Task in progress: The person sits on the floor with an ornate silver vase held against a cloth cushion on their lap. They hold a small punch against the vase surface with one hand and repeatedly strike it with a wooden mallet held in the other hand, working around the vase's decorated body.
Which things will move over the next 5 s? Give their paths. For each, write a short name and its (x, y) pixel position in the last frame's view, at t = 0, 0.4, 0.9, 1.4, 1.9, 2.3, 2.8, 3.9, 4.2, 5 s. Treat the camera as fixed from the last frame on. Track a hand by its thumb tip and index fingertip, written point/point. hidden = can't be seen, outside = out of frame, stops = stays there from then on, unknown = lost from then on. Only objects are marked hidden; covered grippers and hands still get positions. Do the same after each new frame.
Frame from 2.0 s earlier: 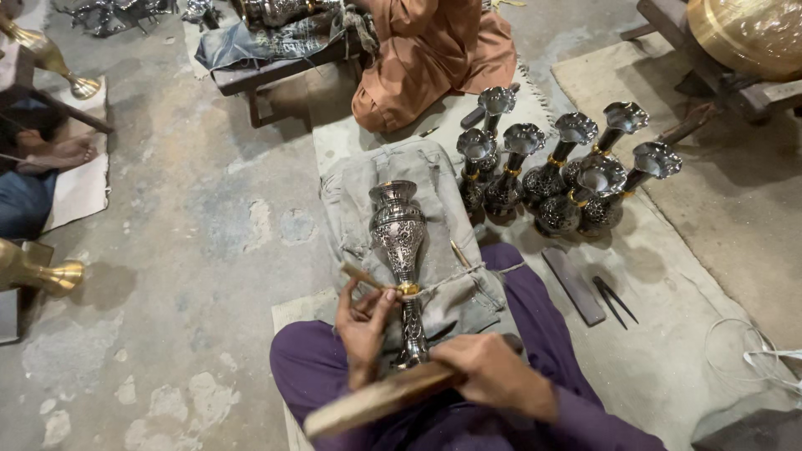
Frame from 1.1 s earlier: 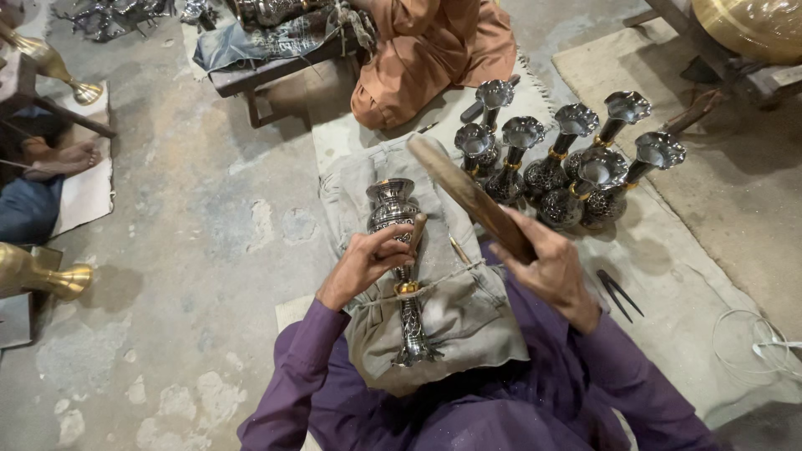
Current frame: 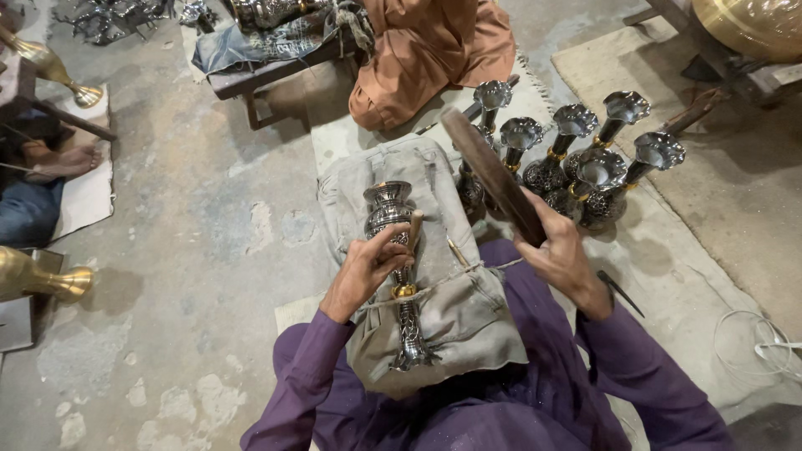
wooden mallet stick: (494, 178) (476, 211) (487, 218) (497, 222) (504, 228) (497, 232) (494, 231) (561, 276) (559, 276) (516, 225)
small engraving punch: (412, 236) (415, 238) (417, 235) (421, 234) (421, 236) (421, 239) (421, 240) (274, 343) (228, 326) (392, 233)
left hand: (408, 258)/(408, 225) (408, 258)/(409, 226) (409, 258)/(412, 225) (411, 259)/(414, 225) (412, 258)/(417, 226) (412, 259)/(417, 227) (413, 260)/(418, 227) (279, 324)/(282, 319) (237, 306)/(228, 300) (402, 259)/(385, 219)
right hand: (516, 234)/(510, 186) (517, 231)/(507, 197) (525, 238)/(513, 205) (533, 247)/(519, 212) (535, 250)/(524, 212) (537, 256)/(523, 218) (532, 258)/(519, 224) (514, 290)/(526, 280) (513, 292)/(523, 284) (508, 278)/(512, 263)

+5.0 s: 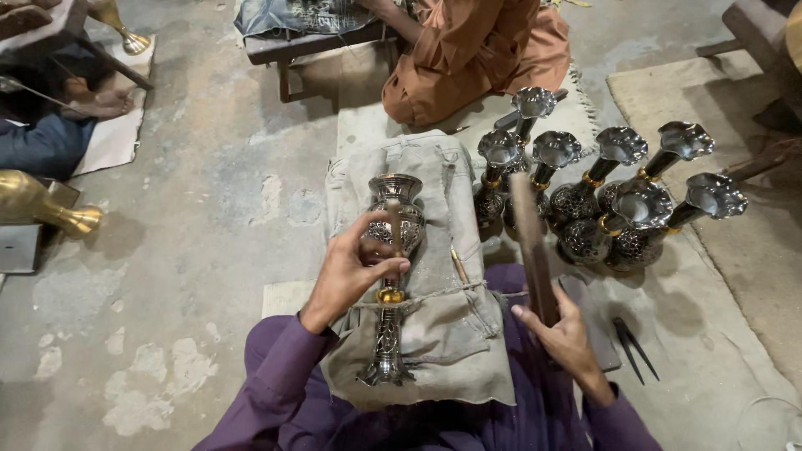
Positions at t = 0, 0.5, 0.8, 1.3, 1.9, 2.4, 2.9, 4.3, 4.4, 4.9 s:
wooden mallet stick: (533, 251) (506, 232) (493, 226) (511, 223) (508, 238) (531, 213) (545, 212) (527, 213) (544, 210) (548, 200)
small engraving punch: (396, 233) (427, 243) (428, 241) stops
left hand: (402, 263)/(392, 217) (411, 268)/(424, 233) (414, 267)/(428, 229) (414, 269)/(431, 231) (418, 268)/(434, 232) (416, 270)/(430, 231) (419, 268)/(431, 229) (421, 271)/(427, 225) stops
right hand: (512, 305)/(520, 290) (511, 285)/(526, 243) (506, 277)/(515, 233) (524, 280)/(521, 225) (533, 279)/(529, 229) (540, 272)/(535, 224) (552, 273)/(547, 221) (555, 247)/(547, 198) (554, 252)/(543, 201) (575, 232)/(544, 186)

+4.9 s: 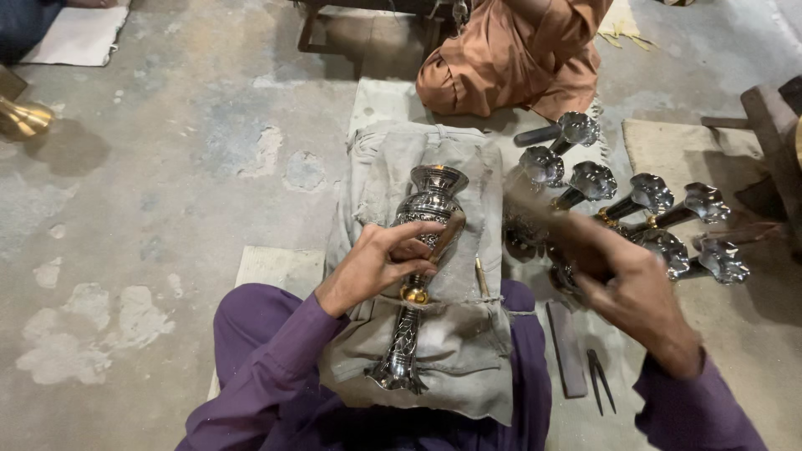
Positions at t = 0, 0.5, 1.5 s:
wooden mallet stick: (561, 228) (548, 222) (500, 211)
small engraving punch: (445, 239) (441, 239) (429, 242)
left hand: (430, 269)/(443, 225) (428, 269)/(437, 225) (423, 271)/(426, 225)
right hand: (578, 264)/(562, 214) (582, 251)/(557, 199) (564, 225)/(535, 182)

